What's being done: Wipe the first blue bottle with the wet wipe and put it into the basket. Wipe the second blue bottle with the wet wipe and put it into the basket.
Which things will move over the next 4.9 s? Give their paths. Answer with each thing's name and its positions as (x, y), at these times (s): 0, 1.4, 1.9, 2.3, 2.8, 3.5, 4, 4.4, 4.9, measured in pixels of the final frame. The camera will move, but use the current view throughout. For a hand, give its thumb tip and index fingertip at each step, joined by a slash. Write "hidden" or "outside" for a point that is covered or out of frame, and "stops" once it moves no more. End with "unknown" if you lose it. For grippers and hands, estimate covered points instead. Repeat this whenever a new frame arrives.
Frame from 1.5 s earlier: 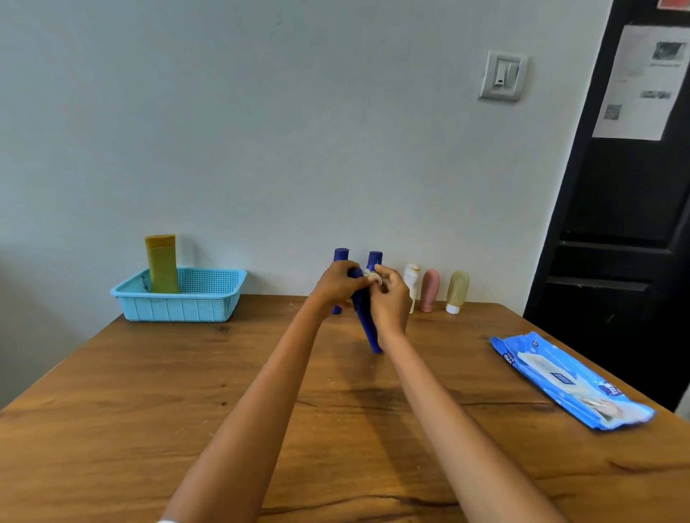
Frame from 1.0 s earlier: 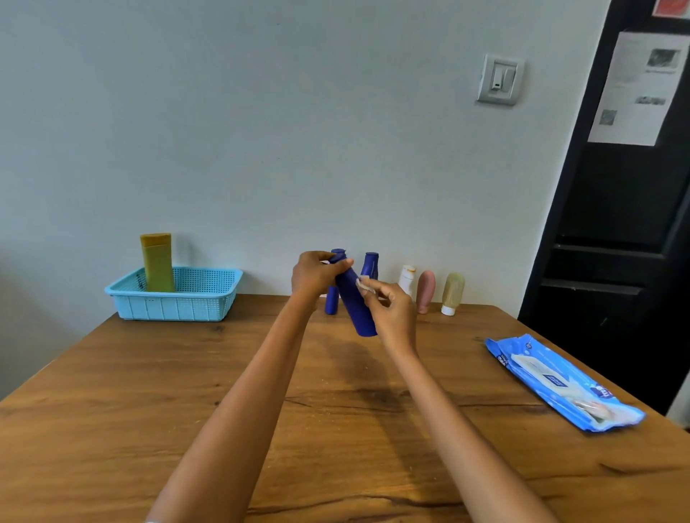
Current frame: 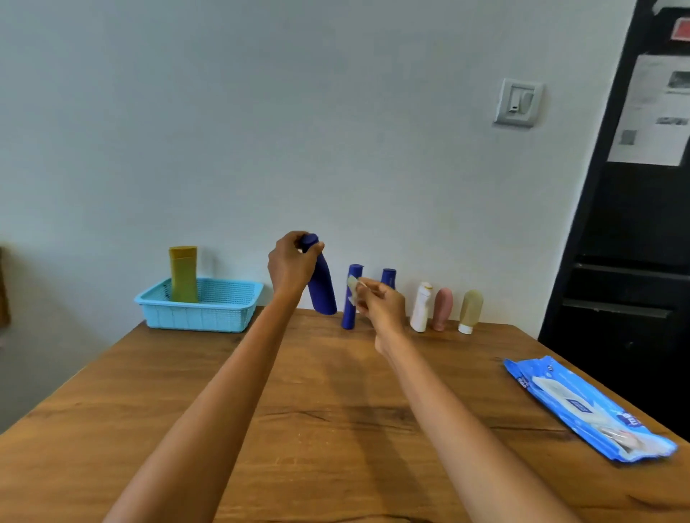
blue bottle: (320, 278) (204, 278) stops
blue bottle: (350, 302) (350, 302) (350, 302) (351, 295) (363, 264) (347, 249) (353, 260) (347, 259) (356, 269)
white wet wipe: (354, 288) (243, 279) (330, 249) (385, 262) (379, 242) (360, 257) (365, 263) (351, 263) (360, 262)
left hand: (318, 241)/(307, 235) (207, 257)/(201, 245) (318, 272)/(309, 255) (359, 274)/(349, 261) (351, 235)/(355, 227) (336, 217)/(337, 209) (345, 226)/(345, 221) (337, 229)/(334, 224) (346, 234)/(347, 230)
right hand: (358, 284)/(358, 281) (245, 273)/(245, 273) (335, 245)/(331, 241) (386, 255)/(385, 253) (388, 234)/(386, 228) (364, 247)/(359, 244) (368, 257)/(362, 255) (356, 260)/(349, 253) (366, 253)/(362, 239)

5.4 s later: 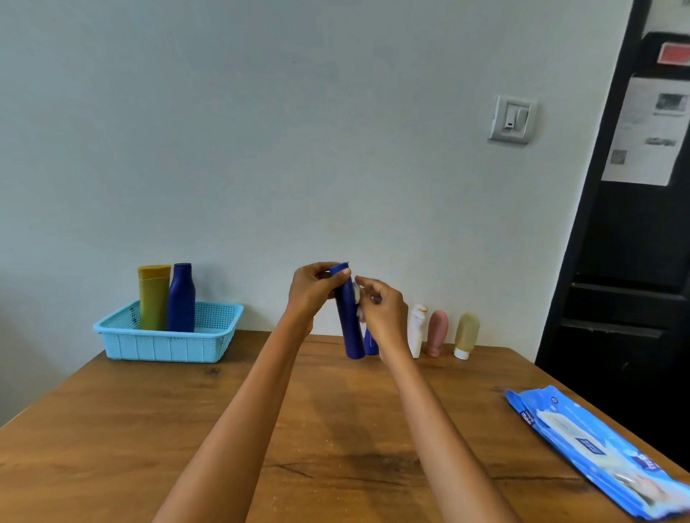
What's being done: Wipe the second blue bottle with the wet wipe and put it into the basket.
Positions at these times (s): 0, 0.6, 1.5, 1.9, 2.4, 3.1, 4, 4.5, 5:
blue bottle: (347, 313) (341, 318) (351, 343) (348, 353) (352, 352) stops
white wet wipe: (361, 302) (352, 300) (366, 316) (367, 337) (364, 334) (367, 312) (358, 331) (357, 330) (356, 323)
left hand: (348, 269)/(342, 266) (345, 269)/(323, 270) (361, 303)/(343, 297) (364, 312)/(343, 296) (351, 311)/(347, 302) (353, 311)/(351, 297) (361, 311)/(339, 305) (349, 314)/(344, 303) (352, 314)/(335, 306)
right hand: (363, 290)/(359, 278) (360, 287)/(352, 277) (370, 317)/(362, 303) (366, 326)/(360, 314) (366, 324)/(360, 312) (365, 324)/(370, 303) (364, 321)/(359, 321) (359, 319)/(354, 314) (357, 312)/(355, 306)

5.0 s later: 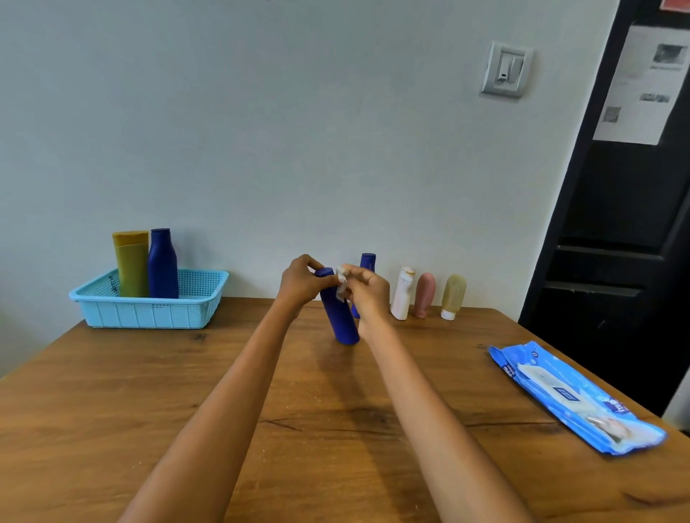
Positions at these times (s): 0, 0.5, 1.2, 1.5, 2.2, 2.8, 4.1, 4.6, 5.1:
blue bottle: (337, 308) (339, 309) (349, 292) (337, 280) (341, 289) (338, 288) (310, 267) (321, 278) (339, 291)
white wet wipe: (343, 285) (349, 297) (352, 258) (353, 281) (344, 254) (351, 281) (325, 274) (362, 278) (341, 239)
left hand: (339, 276)/(321, 269) (333, 276)/(329, 265) (337, 259)/(334, 246) (324, 250)/(319, 238) (330, 254)/(324, 246) (326, 255)/(322, 247) (301, 239)/(287, 243) (307, 245)/(300, 240) (339, 256)/(338, 237)
right hand: (344, 274)/(341, 268) (354, 289)/(348, 284) (358, 249)/(356, 242) (358, 277)/(354, 274) (353, 256)/(346, 240) (357, 280)/(351, 274) (322, 285)/(322, 271) (360, 278)/(361, 280) (349, 238)/(345, 226)

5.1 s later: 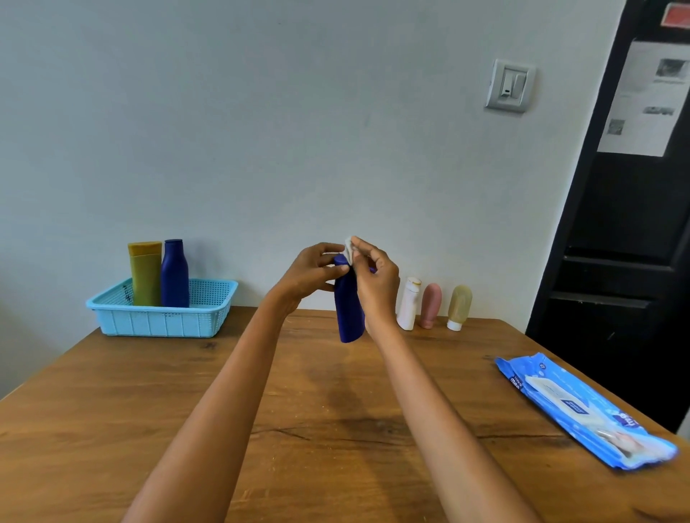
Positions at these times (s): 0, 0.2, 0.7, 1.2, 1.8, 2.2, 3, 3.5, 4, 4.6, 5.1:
blue bottle: (347, 301) (352, 301) (354, 292) (343, 284) (335, 283) (339, 293) (323, 289) (329, 295) (342, 297) (325, 280) (321, 292)
white wet wipe: (349, 250) (356, 256) (368, 280) (353, 323) (352, 311) (348, 263) (338, 288) (351, 289) (353, 262) (355, 311) (325, 282)
left hand: (347, 267)/(346, 249) (351, 269)/(353, 255) (347, 259)/(350, 243) (335, 254)/(332, 236) (338, 256)/(325, 237) (345, 250)/(327, 248) (327, 242)/(302, 249) (334, 248)/(315, 255) (345, 261)/(337, 257) (310, 249)/(300, 249) (325, 256)/(309, 256)
right hand: (357, 250)/(353, 238) (365, 256)/(356, 243) (371, 273)/(357, 265) (360, 307)/(357, 303) (359, 299)/(354, 301) (355, 260)/(348, 249) (343, 289)/(339, 278) (342, 284)/(340, 269) (353, 263)/(360, 248) (355, 304)/(358, 282) (327, 287)/(329, 271)

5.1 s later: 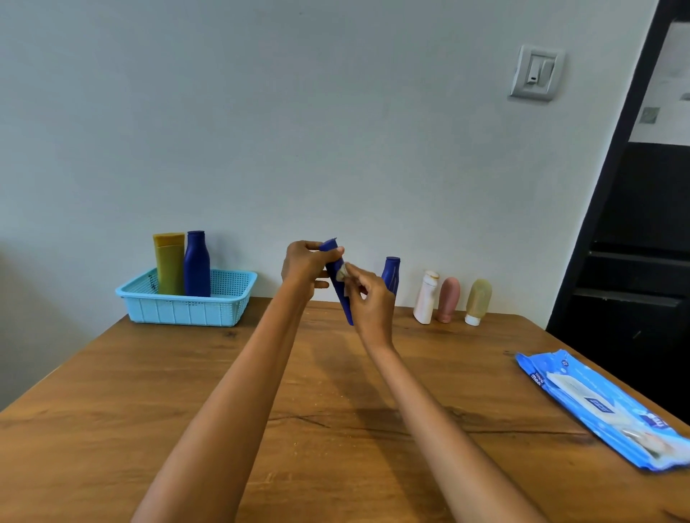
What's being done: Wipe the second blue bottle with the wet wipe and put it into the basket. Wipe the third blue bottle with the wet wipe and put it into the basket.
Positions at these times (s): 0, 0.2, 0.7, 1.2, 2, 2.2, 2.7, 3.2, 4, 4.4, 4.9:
blue bottle: (340, 284) (328, 276) (346, 297) (312, 271) (210, 266) (216, 271) stops
blue bottle: (390, 278) (390, 278) (390, 278) (390, 278) (390, 278) (390, 278) (390, 278) (390, 278) (372, 288) (326, 311) (320, 285)
white wet wipe: (344, 274) (350, 294) (352, 281) (353, 304) (236, 253) (233, 258) (252, 255) (377, 234) (386, 250) (336, 282) (329, 288)
left hand: (344, 248)/(328, 248) (325, 244)/(309, 243) (351, 260)/(337, 262) (301, 239)/(287, 238) (215, 239)/(204, 230) (218, 248)/(210, 235) (231, 234)/(214, 216) (371, 259)/(359, 249) (376, 252)/(364, 246) (335, 269)/(323, 266) (311, 244)/(306, 244)
right hand: (346, 279)/(347, 263) (352, 299)/(353, 285) (356, 281)/(353, 269) (358, 300)/(351, 291) (240, 266)/(231, 251) (240, 271)/(229, 256) (257, 264)/(251, 248) (380, 235)/(379, 225) (390, 258)/(390, 239) (342, 270)/(333, 269) (323, 269)/(321, 264)

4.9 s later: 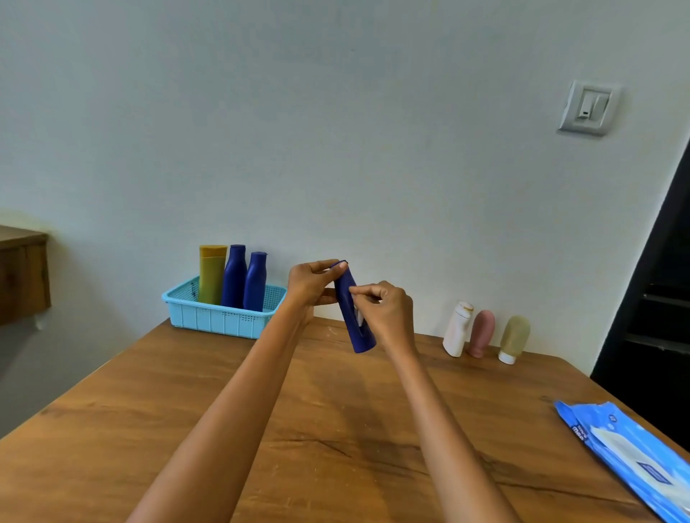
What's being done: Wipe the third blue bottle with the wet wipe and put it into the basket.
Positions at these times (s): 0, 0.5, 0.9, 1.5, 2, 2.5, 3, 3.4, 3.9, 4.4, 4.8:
blue bottle: (353, 308) (343, 298) (346, 283) (351, 273) (356, 289) (366, 293) (369, 301) (372, 312) (354, 293) (357, 287) (368, 295)
white wet wipe: (360, 312) (352, 303) (350, 290) (347, 289) (384, 314) (394, 313) (390, 321) (370, 295) (383, 314) (385, 315) (373, 277)
left hand: (346, 266)/(341, 266) (338, 259)/(328, 260) (336, 247)/(330, 249) (339, 252)/(336, 252) (339, 257)/(332, 252) (348, 262)/(344, 255) (357, 270)/(353, 263) (365, 272)/(355, 272) (342, 265)/(327, 267) (336, 264)/(324, 264) (364, 272)/(357, 265)
right hand: (356, 292)/(354, 287) (346, 297)/(352, 288) (347, 288)/(356, 280) (345, 286)/(347, 279) (387, 299)/(389, 292) (398, 297)/(394, 298) (392, 300)/(391, 306) (374, 276)/(374, 269) (383, 299)/(384, 300) (389, 295)/(390, 300) (376, 276)/(375, 266)

